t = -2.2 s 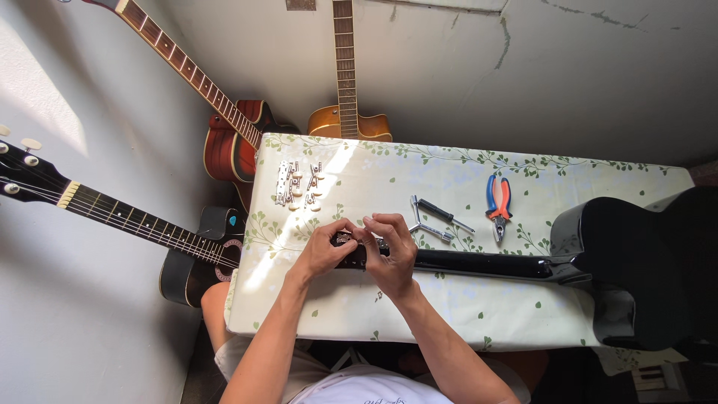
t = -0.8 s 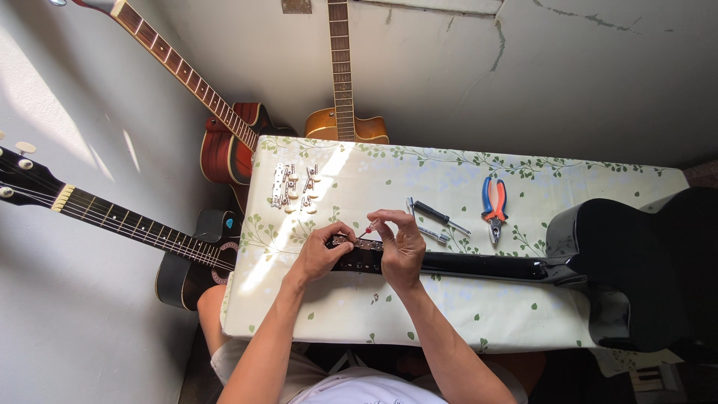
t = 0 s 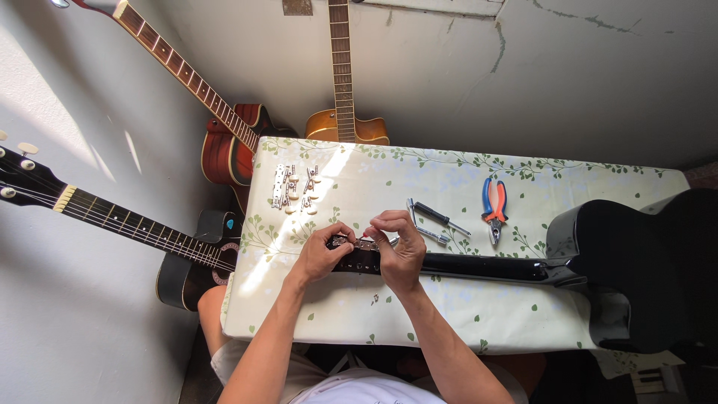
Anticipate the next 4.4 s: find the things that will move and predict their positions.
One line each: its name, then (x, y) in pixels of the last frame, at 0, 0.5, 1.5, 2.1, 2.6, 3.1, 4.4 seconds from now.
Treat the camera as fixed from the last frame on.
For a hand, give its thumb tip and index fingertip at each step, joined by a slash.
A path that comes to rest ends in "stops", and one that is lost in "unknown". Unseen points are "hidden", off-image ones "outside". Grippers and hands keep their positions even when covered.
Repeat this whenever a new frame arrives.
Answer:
right hand: (368, 228)/(372, 225) (372, 227)/(375, 222) (373, 227)/(376, 220) (376, 224)/(376, 221) (379, 223)/(383, 223) (384, 224)/(387, 220) (387, 223)/(392, 223)

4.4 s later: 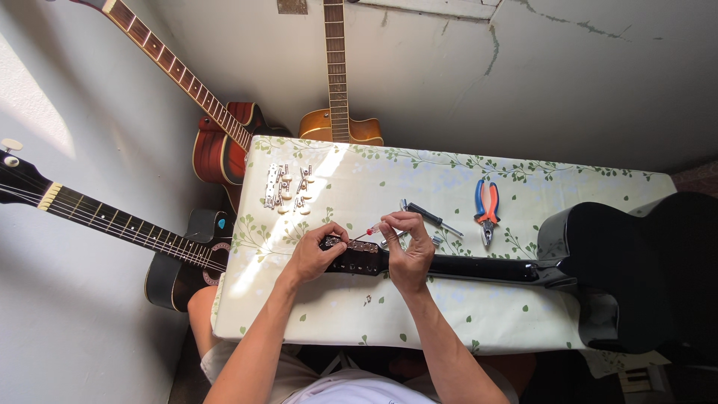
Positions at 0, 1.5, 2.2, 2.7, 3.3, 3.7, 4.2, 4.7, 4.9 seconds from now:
right hand: (381, 223)/(386, 223) (378, 226)/(386, 222) (380, 225)/(384, 221) (382, 226)/(386, 223) (388, 222)/(390, 220) (387, 225)/(388, 221) (371, 222)/(372, 217) stops

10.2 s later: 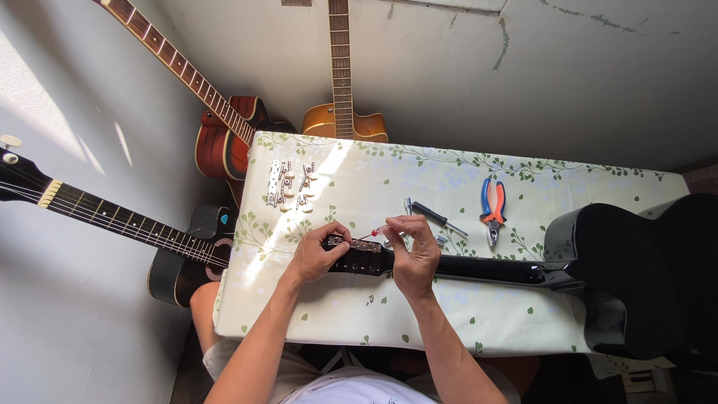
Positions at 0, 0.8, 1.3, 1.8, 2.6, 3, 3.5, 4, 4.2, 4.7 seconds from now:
small clear screwdriver with red collar: (376, 232) (376, 232) (378, 231) (377, 233) (379, 232) (377, 232) (380, 232) (399, 259) (404, 268) (430, 282)
right hand: (386, 228)/(391, 224) (387, 227)/(390, 221) (387, 228)/(395, 222) (386, 229)/(393, 225) (387, 228)/(397, 218) (383, 229)/(387, 217) (390, 228)/(391, 218) (417, 241)/(411, 231) (413, 250)/(405, 241) (430, 279)/(422, 276)

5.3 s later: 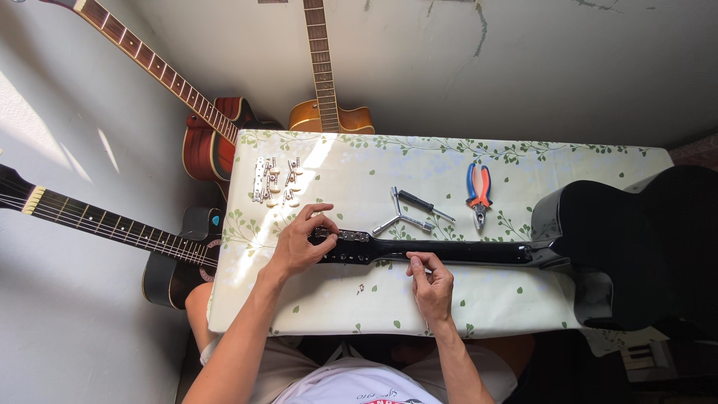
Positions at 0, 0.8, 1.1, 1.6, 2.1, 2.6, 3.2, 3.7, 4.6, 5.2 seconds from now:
small clear screwdriver with red collar: (415, 263) (416, 265) (415, 265) (409, 273) (378, 227) (375, 228) stops
left hand: (334, 238)/(335, 234) (350, 282)/(352, 280) (347, 275)/(349, 270) (338, 237)/(334, 221) (352, 234)/(343, 233) (352, 235)/(342, 233) (356, 235)/(350, 233) stops
right hand: (416, 259)/(408, 255) (416, 261)/(407, 256) (416, 261)/(407, 256) (403, 261)/(400, 248) (382, 222)/(383, 214) (381, 221)/(381, 215) (374, 225)/(375, 216) (375, 224)/(377, 219) (374, 222)/(377, 221) (367, 225)/(378, 223)

